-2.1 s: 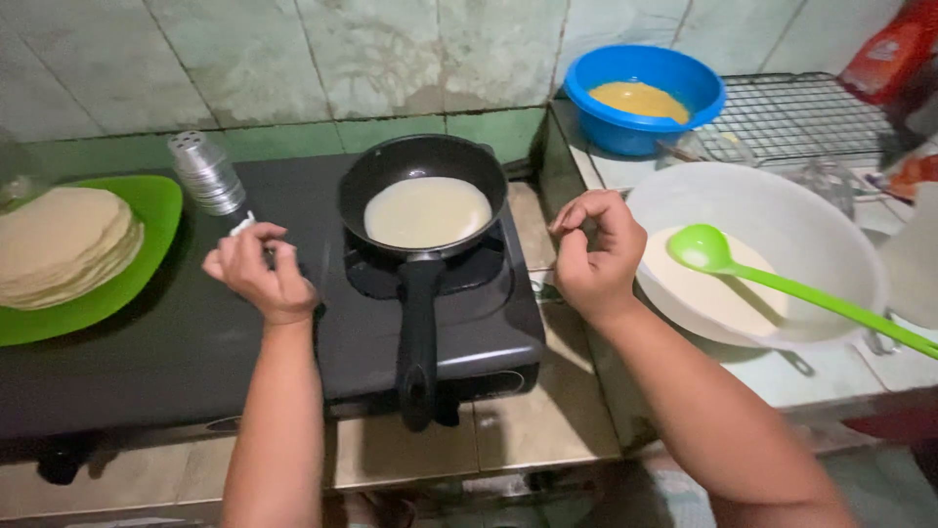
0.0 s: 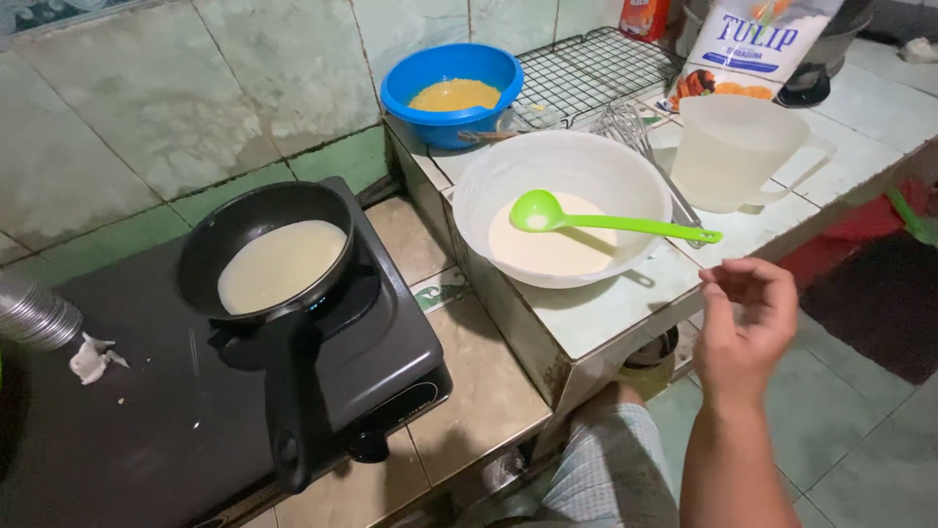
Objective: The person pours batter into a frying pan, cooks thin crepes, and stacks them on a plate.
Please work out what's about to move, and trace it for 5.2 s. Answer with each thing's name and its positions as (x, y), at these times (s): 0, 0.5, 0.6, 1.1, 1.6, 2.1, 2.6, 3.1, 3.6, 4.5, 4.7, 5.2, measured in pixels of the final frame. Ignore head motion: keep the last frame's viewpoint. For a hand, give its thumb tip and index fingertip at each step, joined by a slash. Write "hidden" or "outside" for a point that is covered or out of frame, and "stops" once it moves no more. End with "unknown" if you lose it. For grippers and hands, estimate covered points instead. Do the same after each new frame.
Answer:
green plastic ladle: (594, 221) (594, 221) (594, 221) (615, 191) (598, 173) (592, 198) (614, 189) (569, 165) (590, 215) (564, 185) (560, 190) (537, 190)
left hand: outside/(465, 499) (488, 302)/(464, 264) (480, 258)/(452, 218) (511, 286)/(458, 189) (512, 286)/(472, 195) (508, 285)/(462, 192) (509, 284)/(467, 195) (518, 286)/(470, 195) (519, 286)/(475, 213) (518, 293)/(466, 201) (481, 269)/(450, 189) (500, 269)/(464, 220)
right hand: (713, 283)/(733, 268) (655, 261)/(682, 230) (660, 247)/(689, 218) (678, 148)/(691, 124) (647, 103)/(656, 90) (614, 120)/(625, 110) (623, 102)/(639, 77) (578, 131)/(588, 112) (575, 146)/(577, 119) (569, 138)/(592, 115) (567, 165)/(590, 143) (535, 194)/(542, 181)

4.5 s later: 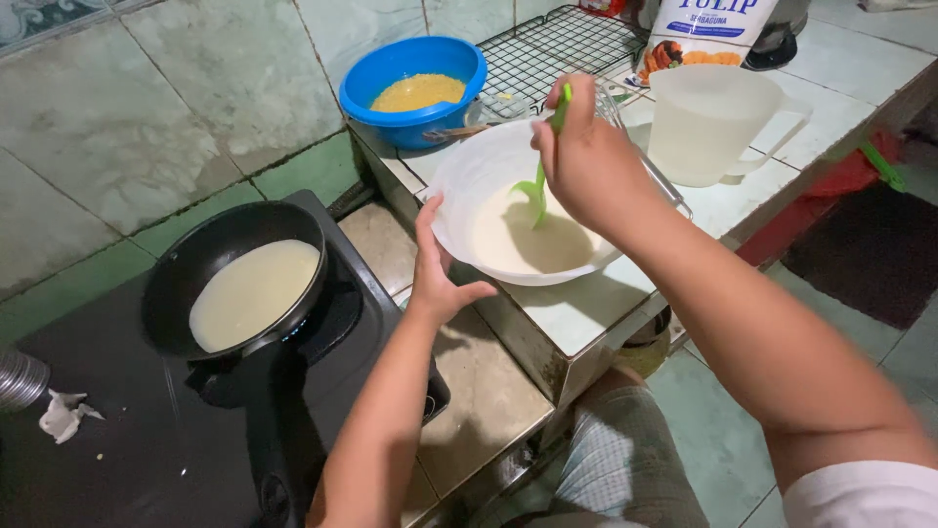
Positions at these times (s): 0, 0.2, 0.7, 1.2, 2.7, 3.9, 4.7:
green plastic ladle: (541, 173) (537, 179) (513, 180) (525, 221) (549, 186) (561, 188) (518, 241)
left hand: (503, 289)/(441, 199) (462, 269)/(423, 188) (482, 267)/(441, 219) (476, 260)/(435, 214) (450, 240)/(424, 217) (452, 253)/(431, 224) (463, 260)/(450, 214)
right hand: (539, 125)/(560, 99) (539, 153)/(561, 129) (509, 187)/(515, 172) (562, 206)/(566, 187) (575, 202)/(570, 190) (593, 216)/(604, 223) (578, 256)/(601, 265)

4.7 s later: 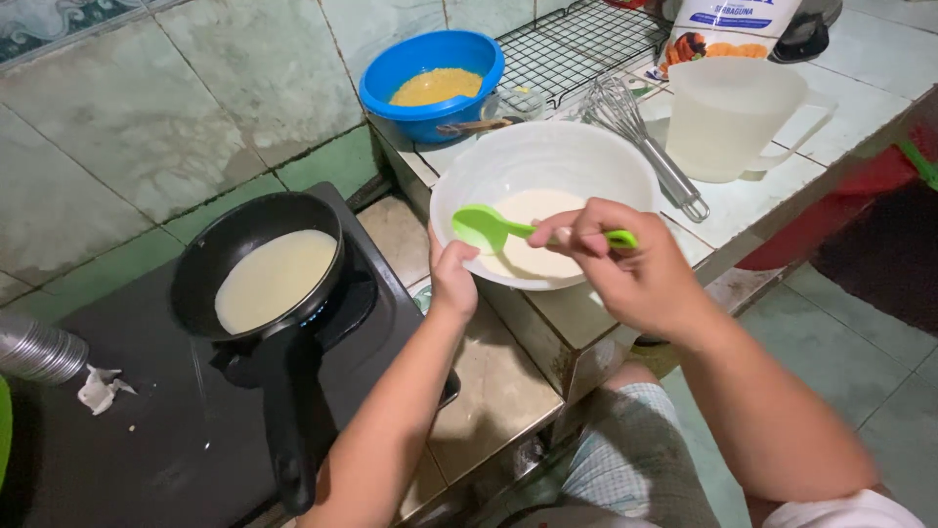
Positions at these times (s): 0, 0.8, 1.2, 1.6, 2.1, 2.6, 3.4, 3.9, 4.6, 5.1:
green plastic ladle: (519, 230) (562, 148) (512, 200) (549, 197) (524, 181) (533, 237) (542, 188) (536, 246) (537, 190) (522, 242)
left hand: (468, 250)/(456, 204) (509, 267)/(445, 228) (492, 265)/(446, 214) (472, 246)/(440, 206) (515, 284)/(457, 231) (471, 259)/(455, 202) (516, 280)/(465, 227) (466, 255)/(457, 204) (517, 289)/(454, 236) (469, 256)/(455, 201)
right hand: (577, 245)/(599, 254) (555, 204)/(556, 182) (546, 223)/(561, 226) (594, 219)/(611, 230) (548, 219)/(555, 216) (605, 262)/(626, 266) (555, 237)/(551, 219) (606, 272)/(625, 272) (554, 233)/(545, 214) (585, 276)/(604, 278)

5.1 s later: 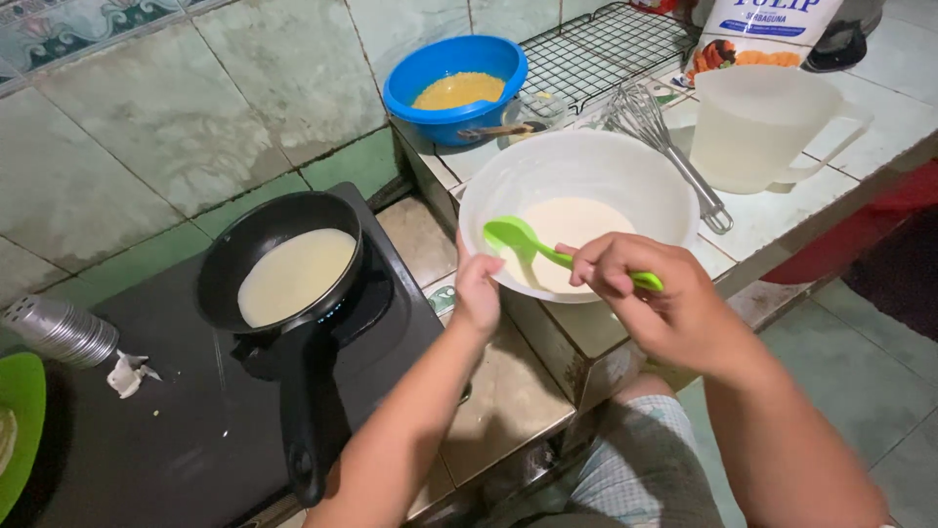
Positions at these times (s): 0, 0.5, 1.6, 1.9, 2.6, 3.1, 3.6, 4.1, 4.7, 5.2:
green plastic ladle: (548, 252) (592, 188) (611, 190) (589, 186) (555, 253) (569, 191) (553, 261) (639, 201) (603, 202) (576, 180)
white mixing bowl: (577, 216) (575, 215) (577, 221) (577, 224) (575, 222) (573, 223) (554, 218) (560, 219) stops
left hand: (492, 264)/(479, 209) (536, 281)/(474, 233) (509, 268)/(459, 224) (541, 288)/(476, 242) (475, 248)/(479, 191) (528, 294)/(473, 238) (475, 264)/(459, 208) (471, 261)/(453, 208) (470, 257)/(454, 212) (477, 261)/(453, 218)
right hand: (610, 288)/(630, 291) (612, 215)/(619, 220) (639, 209)/(654, 222) (588, 232)/(584, 213) (615, 271)/(640, 285) (587, 230)/(583, 222) (618, 273)/(636, 277) (676, 136)/(693, 133) (614, 151)/(635, 148) (619, 162)/(627, 146)

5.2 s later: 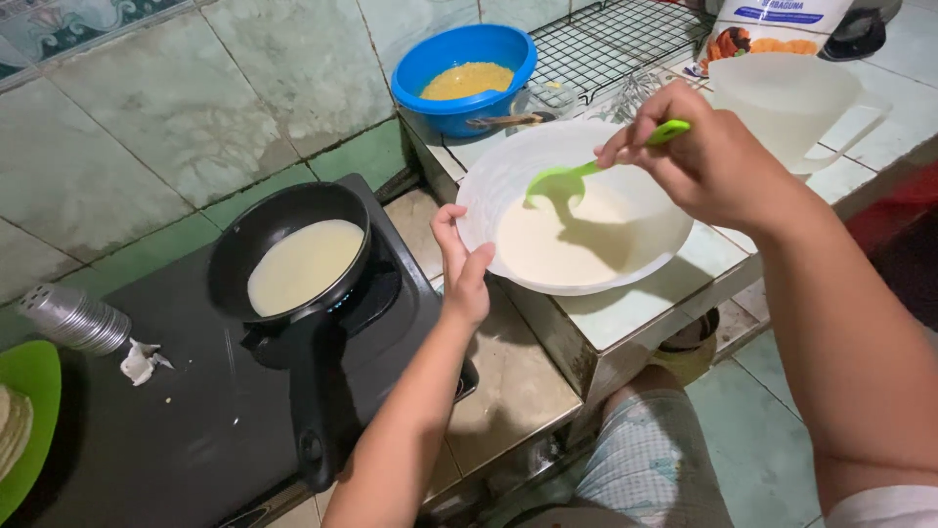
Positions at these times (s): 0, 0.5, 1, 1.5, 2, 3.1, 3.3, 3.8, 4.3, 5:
green plastic ladle: (589, 169) (607, 185) (631, 180) (604, 189) (630, 160) (619, 188) (636, 170) (623, 190) stops
white mixing bowl: (573, 207) (572, 208) (577, 205) (575, 205) (577, 207) (580, 207) (579, 198) (574, 183) stops
left hand: (485, 252)/(461, 208) (543, 291)/(475, 228) (546, 291)/(477, 227) (547, 289)/(477, 228) (546, 293)/(477, 230) (553, 291)/(480, 232) (559, 284)/(488, 229) (340, 486)/(335, 471) (124, 352)/(18, 335) (137, 332)/(53, 288)
right hand: (635, 149)/(645, 133) (608, 159)/(614, 137) (651, 105)/(672, 98) (684, 136)/(704, 123) (716, 149)/(754, 151) (645, 127)/(659, 113) (670, 104)/(693, 81) (692, 112)/(727, 82) (355, 295)/(345, 273) (388, 244)/(391, 215)

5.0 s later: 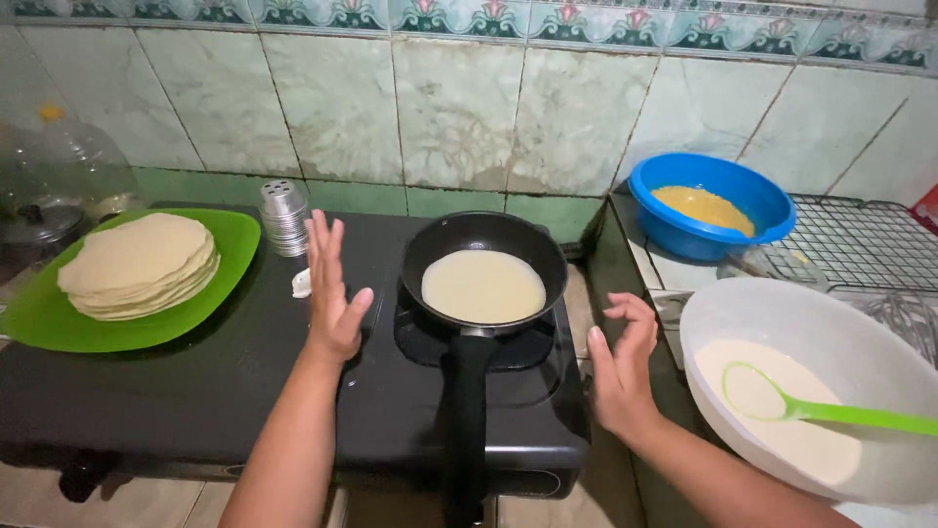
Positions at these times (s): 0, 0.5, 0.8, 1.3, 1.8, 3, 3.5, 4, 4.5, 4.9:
left hand: (370, 289)/(336, 220) (367, 294)/(336, 221) (355, 293)/(326, 224) (351, 294)/(320, 228) (372, 297)/(334, 229) (350, 267)/(348, 261) (343, 267)/(336, 269) (336, 265)/(338, 279) (334, 269)/(330, 277) (343, 266)/(338, 272)
right hand: (593, 334)/(610, 311) (568, 346)/(590, 316) (561, 352)/(587, 322) (566, 350)/(595, 319) (577, 348)/(573, 344) stops

